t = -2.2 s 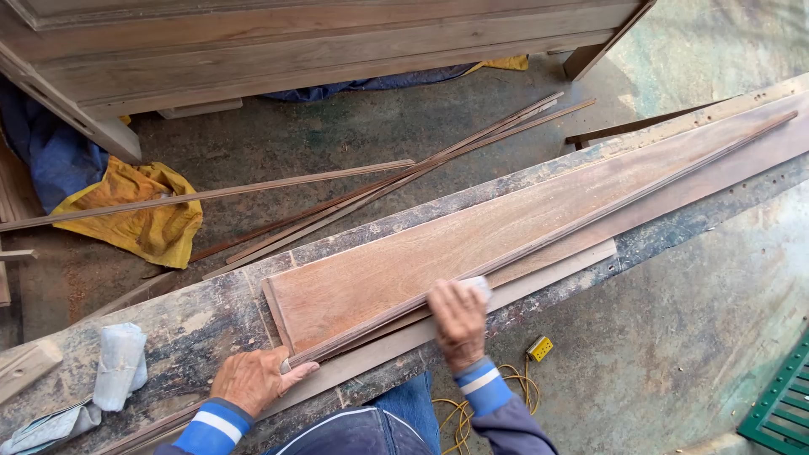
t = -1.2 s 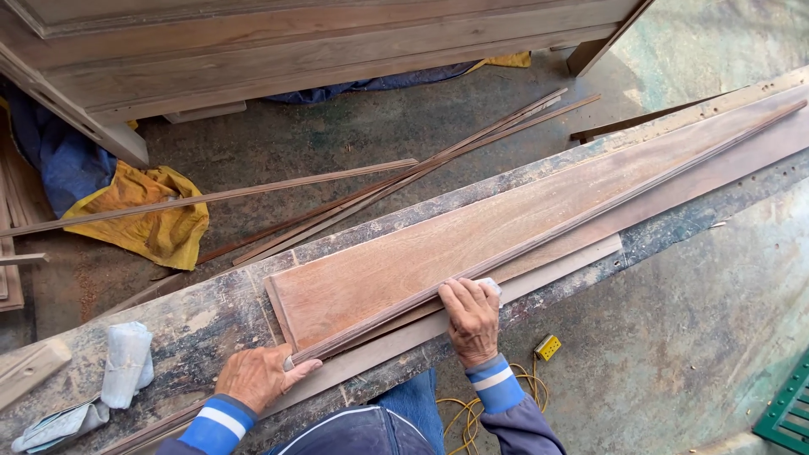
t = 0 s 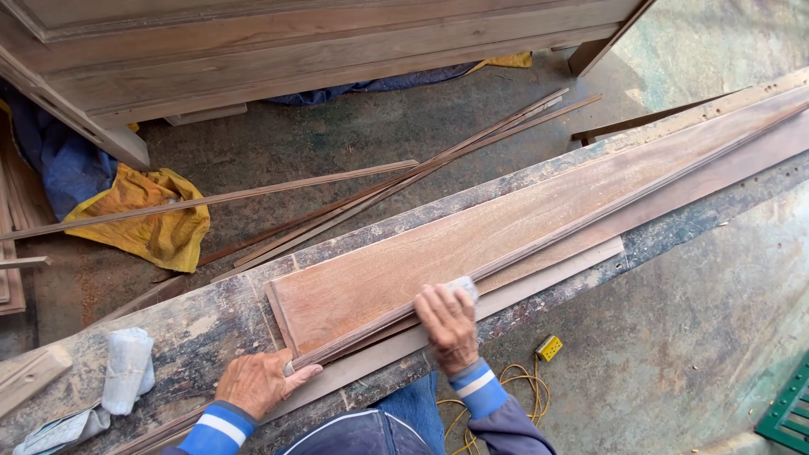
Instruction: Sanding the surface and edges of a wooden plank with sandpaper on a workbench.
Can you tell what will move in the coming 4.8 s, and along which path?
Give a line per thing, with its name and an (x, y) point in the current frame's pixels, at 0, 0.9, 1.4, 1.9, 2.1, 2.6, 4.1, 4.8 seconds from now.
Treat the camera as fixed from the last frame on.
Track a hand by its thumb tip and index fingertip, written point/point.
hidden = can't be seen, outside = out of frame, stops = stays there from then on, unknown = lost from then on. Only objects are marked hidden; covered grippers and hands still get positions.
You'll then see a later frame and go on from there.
long thin wooden molding strip: (445, 291) (452, 290) (473, 288) (466, 296) (458, 312) (439, 329) (371, 347) (384, 347)
folded white sandpaper sheet: (463, 289) (532, 276) (582, 263) (574, 269) (550, 287) hidden (447, 329) (506, 326)
small rolled gray sandpaper piece: (289, 368) (280, 375) (210, 378) (410, 346) (388, 350) (358, 370) (308, 376) (307, 378)
left hand: (317, 371)/(282, 379) (310, 377)/(287, 367) (235, 373)/(202, 381) (411, 349)/(412, 315) (386, 361)/(386, 323) (347, 388)/(353, 356) (314, 384)/(291, 375) (318, 384)/(291, 381)
right hand: (428, 308)/(416, 296) (497, 294)/(490, 278) (544, 272)/(533, 259) (534, 272)/(523, 261) (513, 289)/(504, 282) (504, 310)/(498, 296) (418, 343)/(408, 329) (471, 328)/(467, 313)

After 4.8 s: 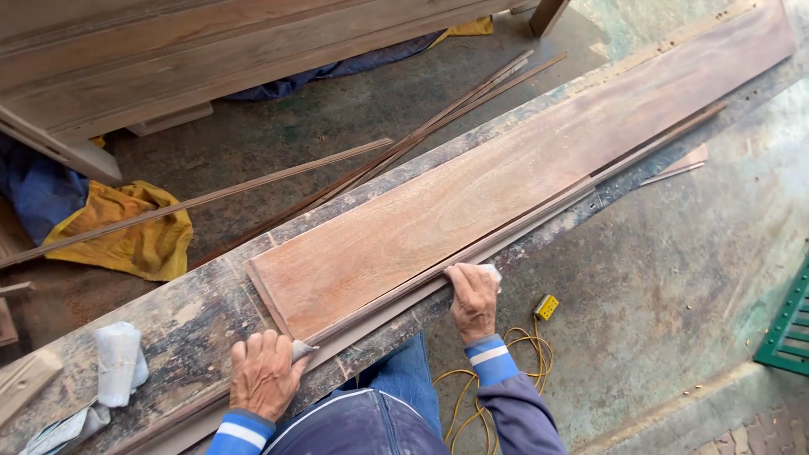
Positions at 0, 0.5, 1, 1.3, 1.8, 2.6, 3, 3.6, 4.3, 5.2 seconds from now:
long thin wooden molding strip: (373, 311) (376, 302) (366, 309) (363, 313) (362, 315) (366, 315) (367, 316) (360, 315) (361, 315) (355, 321)
folded white sandpaper sheet: (488, 274) (485, 267) (488, 262) (490, 260) (477, 269) (510, 248) (534, 244) (500, 243) (484, 258) (441, 282)
right hand: (456, 282)/(449, 268) (454, 274)/(449, 260) (461, 278)/(451, 262) (461, 279)/(449, 262) (450, 285)/(436, 271) (476, 266)/(465, 255) (512, 252)/(497, 241) (473, 261)/(462, 244) (471, 273)/(460, 259) (424, 300)/(416, 290)

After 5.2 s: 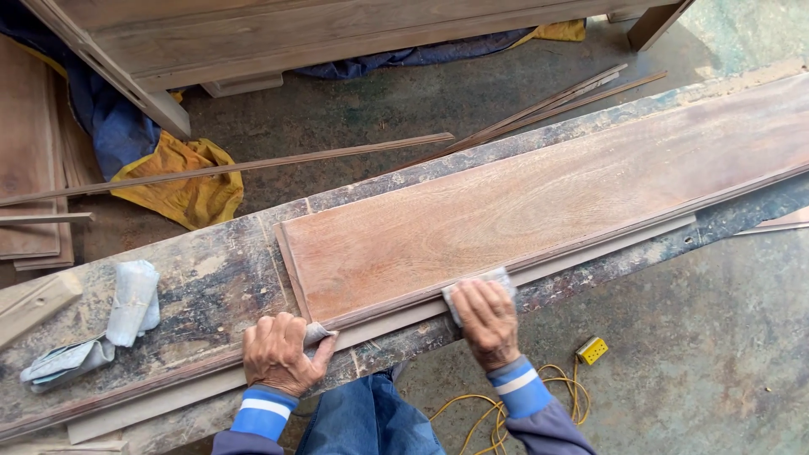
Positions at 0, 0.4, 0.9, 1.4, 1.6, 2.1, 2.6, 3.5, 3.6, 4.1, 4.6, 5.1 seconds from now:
folded white sandpaper sheet: (482, 286) (453, 283) (459, 294) (497, 280) (478, 287) (481, 282) (495, 285) (460, 289) (493, 279) (456, 293) (470, 288) (464, 293)
right hand: (458, 301)/(453, 288) (434, 303)/(426, 286) (442, 314)/(433, 294) (480, 295)/(472, 280) (457, 303)/(452, 289) (461, 301)/(456, 288) (478, 299)/(469, 281) (441, 312)/(431, 294) (480, 301)/(468, 279) (440, 307)/(431, 294) (453, 309)/(444, 292) (449, 308)/(439, 293)

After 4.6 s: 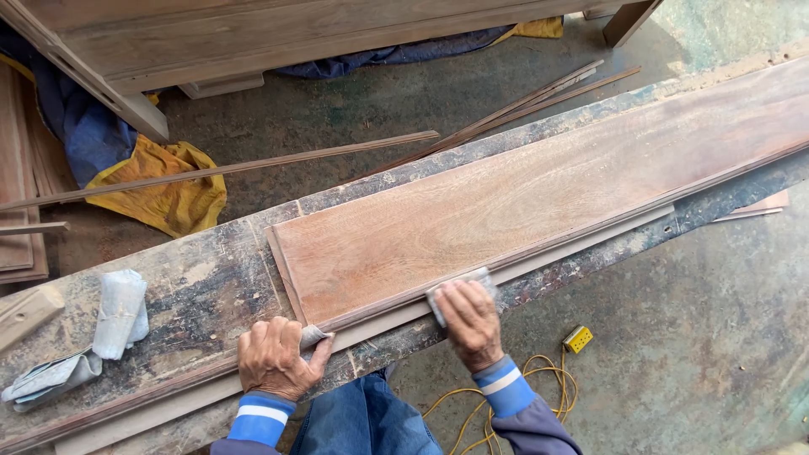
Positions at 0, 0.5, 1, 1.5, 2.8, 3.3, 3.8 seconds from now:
folded white sandpaper sheet: (464, 286) (457, 290) (408, 311) (424, 307) (374, 324) (380, 317) (431, 308)
right hand: (447, 307)/(438, 291) (443, 307)/(434, 292) (394, 332)/(382, 315) (405, 325)/(397, 310) (361, 345)/(351, 325) (364, 339)/(353, 323) (406, 328)/(396, 312)

